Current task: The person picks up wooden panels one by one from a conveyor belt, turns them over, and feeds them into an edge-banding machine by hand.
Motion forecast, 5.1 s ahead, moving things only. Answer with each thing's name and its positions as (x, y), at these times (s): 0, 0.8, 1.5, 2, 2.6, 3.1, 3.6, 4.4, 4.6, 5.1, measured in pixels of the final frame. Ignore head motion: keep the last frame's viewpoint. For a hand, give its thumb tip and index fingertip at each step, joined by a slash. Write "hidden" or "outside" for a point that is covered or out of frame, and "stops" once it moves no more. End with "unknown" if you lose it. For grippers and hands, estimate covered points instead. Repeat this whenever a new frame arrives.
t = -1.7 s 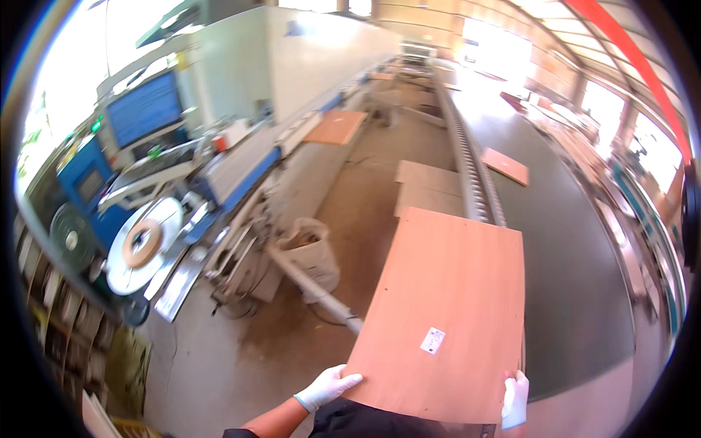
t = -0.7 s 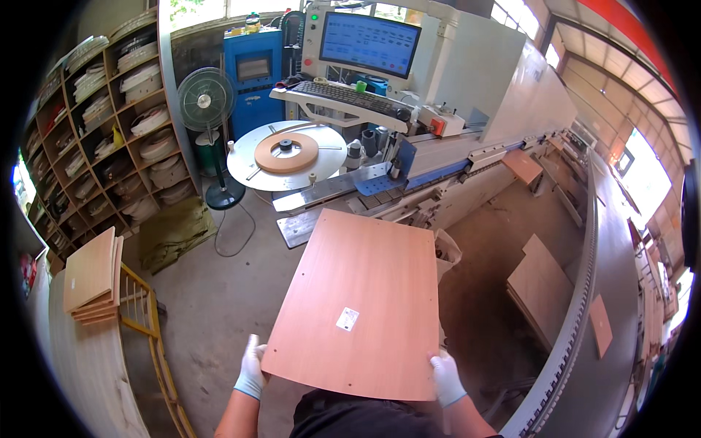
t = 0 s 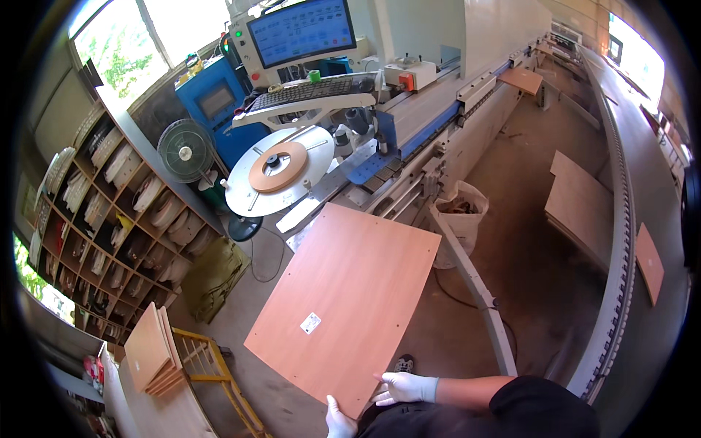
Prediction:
large wooden panel with white label: (345, 304) (336, 278) (367, 247) (395, 212) (510, 109) stops
square wooden panel with white label: (650, 263) (650, 263) (650, 263) (650, 263) (650, 263) outside hidden hidden (614, 382) (532, 319)
left hand: (329, 395)/(344, 387) (276, 357)/(286, 353) (325, 317)/(337, 316) (348, 269)/(362, 269) (416, 308)/(412, 315) (435, 356)/(431, 356) (438, 378)/(432, 376) (542, 351)/(537, 364) (576, 330)/(572, 349) (455, 329)/(462, 316)
right hand: (377, 371)/(370, 377) (399, 302)/(401, 296) (450, 249)/(437, 250) (453, 336)/(453, 321) outside outside outside unknown

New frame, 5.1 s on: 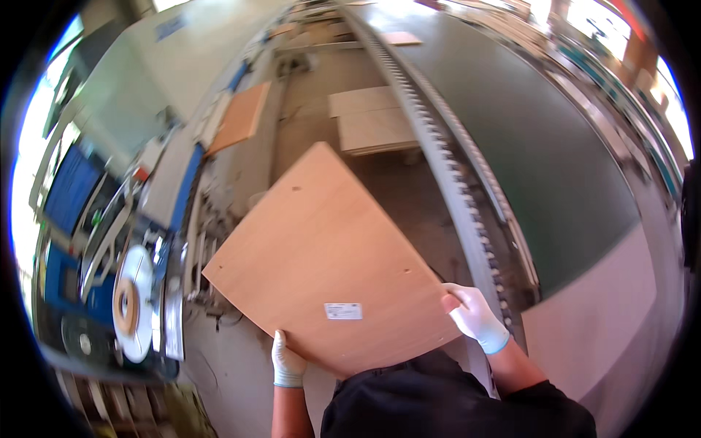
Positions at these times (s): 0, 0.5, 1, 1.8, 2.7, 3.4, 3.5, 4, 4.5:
square wooden panel with white label: (334, 268) (264, 323) (227, 373) (205, 356) (206, 295) (218, 239) (428, 92) stops
left hand: (279, 328)/(292, 309) (244, 371)/(249, 362) (237, 417)/(240, 407) (238, 396)/(247, 385) (214, 329)/(229, 319) (211, 290)/(227, 280) (230, 302)/(243, 304) (318, 356)/(314, 360) (374, 319)/(372, 319)
right hand: (444, 295)/(435, 290) (350, 286)/(350, 287) (283, 337)/(280, 320) (303, 325)/(304, 318) (419, 353)/(416, 351) (438, 366)/(435, 364) (431, 362)/(430, 362) (482, 266)/(490, 255) (473, 274)/(485, 254)

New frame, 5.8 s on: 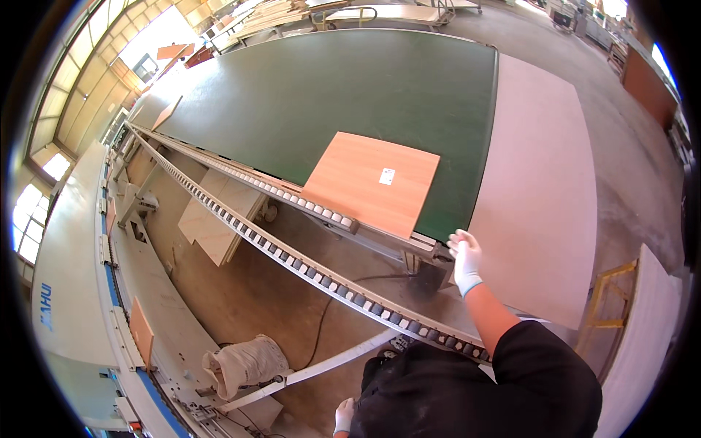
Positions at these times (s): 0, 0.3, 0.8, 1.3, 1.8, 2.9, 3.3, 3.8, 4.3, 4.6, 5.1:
rectangular wooden panel with white label: (371, 183) (371, 183) (416, 227) (337, 359) (263, 349) outside outside outside outside outside outside
left hand: (354, 400)/(355, 398) (360, 403)/(358, 399) (366, 411)/(365, 412) (323, 361)/(342, 344) (285, 402)/(283, 364) outside outside outside outside outside/(247, 433) (228, 436)/(233, 420)
right hand: (458, 240)/(457, 230) (469, 237)/(468, 230) (484, 236)/(475, 228) (488, 253)/(480, 241) (387, 386)/(349, 333) (274, 422)/(278, 418) (299, 389)/(298, 381) (314, 378)/(309, 370) (384, 361)/(381, 359) (397, 360)/(394, 358) (435, 355)/(435, 352)

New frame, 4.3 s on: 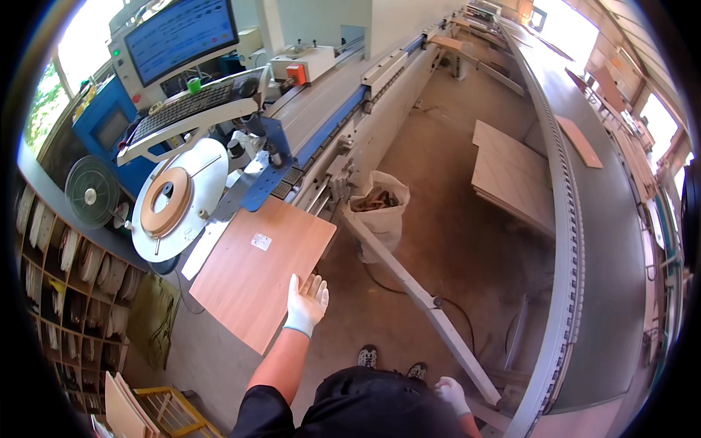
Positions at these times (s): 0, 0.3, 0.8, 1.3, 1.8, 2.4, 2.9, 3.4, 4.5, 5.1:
rectangular wooden panel with white label: (261, 268) (274, 247) (298, 213) (523, 104) stops
long wooden panel with white label near one end: (578, 141) (578, 141) (578, 141) (578, 141) (578, 141) (578, 141) (578, 141) (578, 141) (578, 141) (573, 355)
left hand: (291, 274)/(310, 273) (304, 250)/(324, 254) (315, 230)/(335, 232) (349, 227)/(357, 234) (343, 361)/(338, 362) (416, 336)/(415, 339) (401, 370)/(394, 368) (435, 367)/(428, 369) (420, 376)/(414, 374) (407, 386)/(403, 382)
right hand: (441, 382)/(438, 377) (454, 395)/(451, 391) (447, 419)/(445, 416) (480, 401)/(476, 398) (540, 379)/(547, 374) (531, 370)/(541, 363) (529, 368)/(538, 362) (531, 362)/(536, 357) (531, 430)/(534, 427) (558, 420)/(557, 420)

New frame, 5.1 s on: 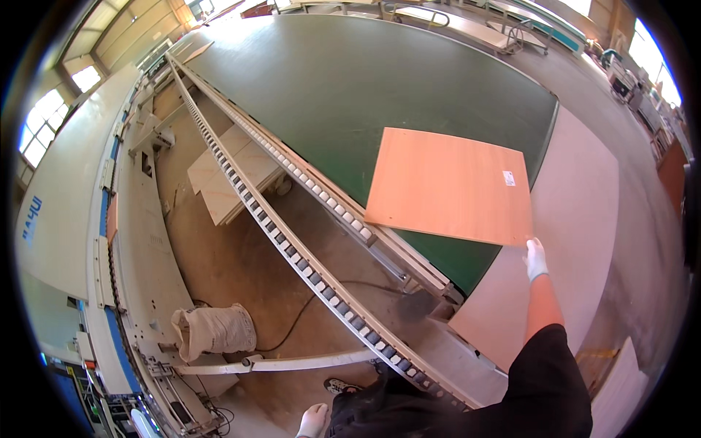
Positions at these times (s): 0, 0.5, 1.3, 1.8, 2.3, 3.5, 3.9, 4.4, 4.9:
long wooden panel with white label near one end: (451, 186) (473, 215) (494, 289) (468, 365) (325, 358) (222, 436) (215, 437) outside (184, 425)
right hand: (529, 240)/(531, 236) (542, 272)/(532, 268) (553, 339)/(551, 307) (568, 435)/(575, 397) (511, 376)/(501, 354) (264, 376)/(262, 375) (255, 393)/(257, 394) (257, 425)/(260, 425) (241, 420)/(245, 417)

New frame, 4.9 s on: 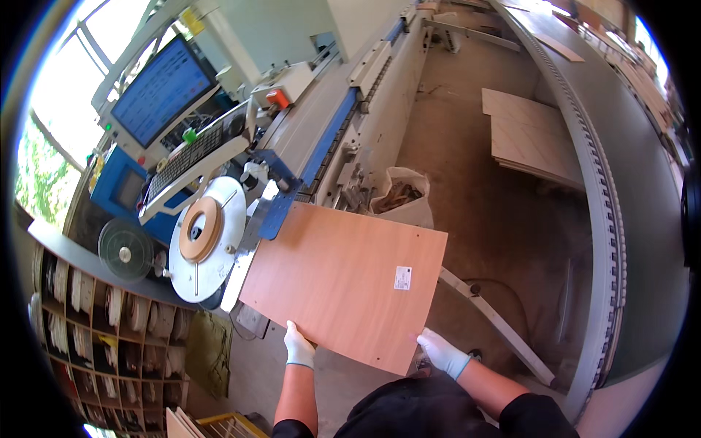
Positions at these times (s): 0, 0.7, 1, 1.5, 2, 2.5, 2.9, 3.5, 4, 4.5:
left hand: (288, 317)/(300, 311) (330, 262)/(345, 263) (427, 355)/(419, 361) (436, 304)/(439, 308) (468, 347)/(466, 347) (470, 361)/(466, 363) (492, 356)/(484, 360) (469, 357)/(465, 358) (473, 354)/(471, 355) (462, 359)/(459, 360)
right hand: (412, 331)/(406, 328) (487, 339)/(484, 331) (594, 352)/(601, 344) (588, 334)/(596, 329) (577, 344)/(592, 332) (583, 345)/(593, 328) (582, 343)/(592, 325) (583, 342)/(594, 325) stops

